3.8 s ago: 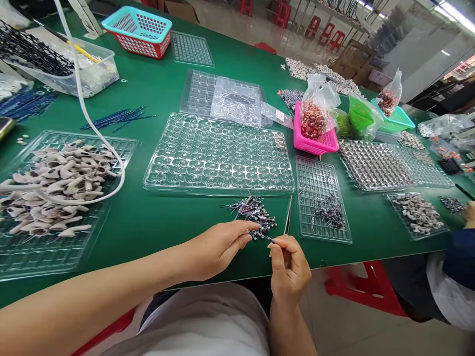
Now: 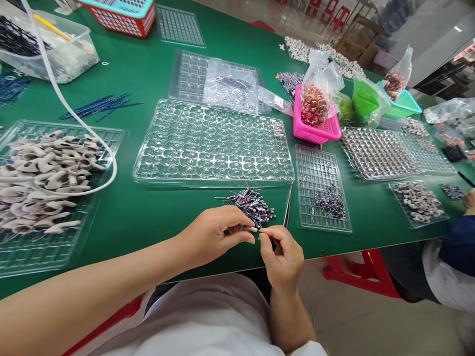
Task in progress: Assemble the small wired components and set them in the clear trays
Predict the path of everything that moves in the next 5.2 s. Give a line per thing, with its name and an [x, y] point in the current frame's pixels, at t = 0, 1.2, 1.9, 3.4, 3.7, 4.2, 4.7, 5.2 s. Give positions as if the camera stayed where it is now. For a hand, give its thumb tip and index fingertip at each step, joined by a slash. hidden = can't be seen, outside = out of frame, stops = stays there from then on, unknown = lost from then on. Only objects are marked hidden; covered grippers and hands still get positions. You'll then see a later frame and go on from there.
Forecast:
metal tweezers: [286, 212] [286, 212] [286, 212] [286, 212] [286, 212] [287, 212] [289, 221] [296, 264]
white earbud shell: [249, 229] [250, 231] [253, 234] [256, 231] [260, 229] [257, 231] [253, 229] [252, 225]
right hand: [263, 236]/[261, 237] [260, 239]/[258, 233] [258, 241]/[255, 234] [264, 236]/[262, 240] [268, 235]/[265, 240] [287, 222]/[287, 216] [294, 228]/[293, 215] [283, 255]/[288, 253]

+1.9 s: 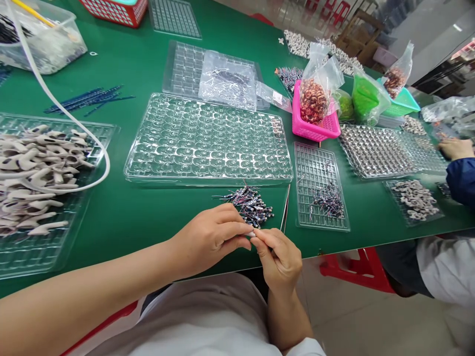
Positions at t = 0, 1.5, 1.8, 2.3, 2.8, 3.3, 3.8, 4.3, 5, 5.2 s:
metal tweezers: [284, 211] [284, 211] [284, 211] [285, 211] [287, 220] [295, 265] [279, 268] [275, 270] [281, 262] [281, 262]
white earbud shell: [251, 234] [253, 230] [257, 229] [255, 231] [251, 229] stops
left hand: [252, 240]/[256, 235] [243, 231]/[245, 234] [243, 237]/[247, 231] [248, 237]/[251, 232] [244, 234]/[250, 227] stops
right hand: [256, 241]/[253, 234] [261, 235]/[259, 240] [266, 234]/[263, 240] [285, 222]/[286, 215] [292, 227]/[292, 214] [281, 255]/[287, 254] [262, 252]/[263, 249] [259, 252]/[258, 249] [263, 250]/[266, 246] [264, 250]/[267, 247]

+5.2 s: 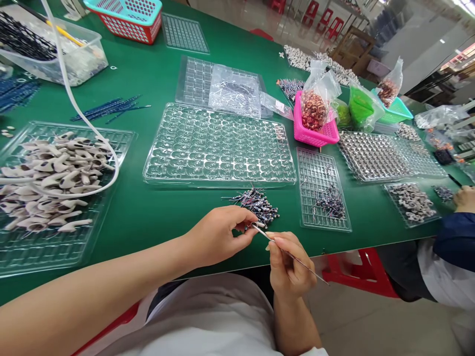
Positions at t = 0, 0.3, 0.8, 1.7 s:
metal tweezers: [290, 255] [289, 255] [320, 246] [290, 211]
left hand: [253, 229]/[256, 225] [252, 229]/[256, 225] [253, 227]/[257, 222] [255, 234]/[265, 230]
right hand: [272, 246]/[277, 242] [271, 247]/[277, 243] [296, 241]/[302, 226] [268, 236]/[266, 232]

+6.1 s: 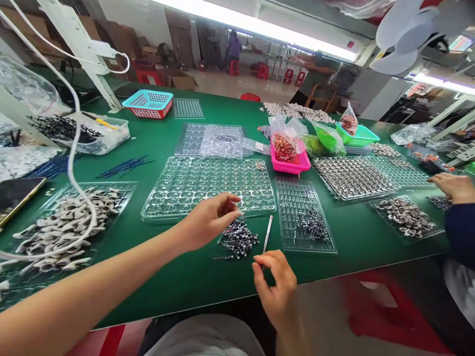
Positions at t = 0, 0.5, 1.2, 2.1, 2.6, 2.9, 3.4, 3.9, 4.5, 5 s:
white earbud shell: [239, 213] [212, 228] hidden [211, 248] [215, 246] [218, 245] [222, 243] [224, 245] stops
small wired component: hidden [222, 259] [225, 266] [231, 257] [234, 259] [236, 260] [242, 250] stops
left hand: [242, 211]/[242, 203] [217, 230]/[219, 229] [220, 264]/[221, 268] [228, 254]/[222, 262] [220, 255]/[223, 262] [218, 256]/[221, 265] [223, 243]/[232, 249] [224, 247]/[236, 249] stops
right hand: [259, 266]/[254, 262] [233, 257]/[228, 262] [232, 266]/[227, 272] [238, 264]/[234, 263] [245, 263]/[241, 266] [250, 261]/[246, 269] [254, 263]/[251, 261] [248, 264]/[245, 261] stops

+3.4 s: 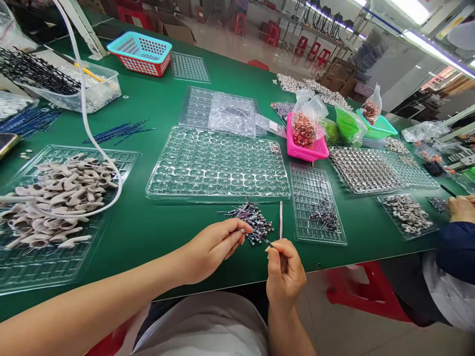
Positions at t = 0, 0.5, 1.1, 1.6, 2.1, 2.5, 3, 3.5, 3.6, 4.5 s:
white earbud shell: [243, 230] [244, 233] [245, 235] [245, 234] [244, 236] [245, 237] [247, 240] [250, 244] stops
left hand: [245, 232]/[252, 237] [245, 235]/[255, 237] [245, 236]/[256, 241] [246, 236]/[255, 239] [246, 238]/[253, 241] [247, 240]/[254, 235] [246, 242]/[252, 240] [247, 247]/[255, 243] [248, 248]/[255, 243] [251, 251]/[258, 247]
right hand: [273, 251]/[271, 250] [267, 252]/[265, 250] [268, 250]/[264, 250] [265, 252]/[263, 250] [262, 252]/[261, 249] [261, 251]/[259, 248] [260, 250]/[258, 249] [258, 251]/[255, 243] [258, 252]/[255, 243] [259, 252]/[256, 249]

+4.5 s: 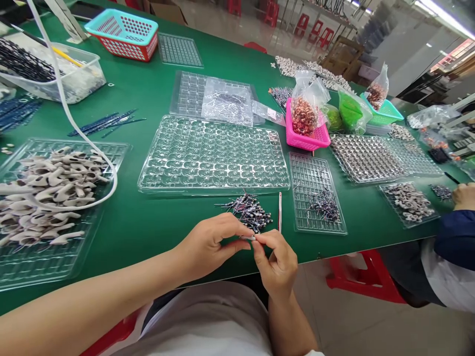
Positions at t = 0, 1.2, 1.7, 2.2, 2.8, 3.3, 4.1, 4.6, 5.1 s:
white earbud shell: hidden hidden hidden hidden [234, 212] [223, 216] [227, 229] stops
left hand: [249, 243]/[256, 238] [101, 161]/[98, 155] [279, 139]/[276, 134] [287, 135]/[281, 130] [237, 211]/[239, 214] [224, 221]/[235, 221] [247, 238]/[238, 245] stops

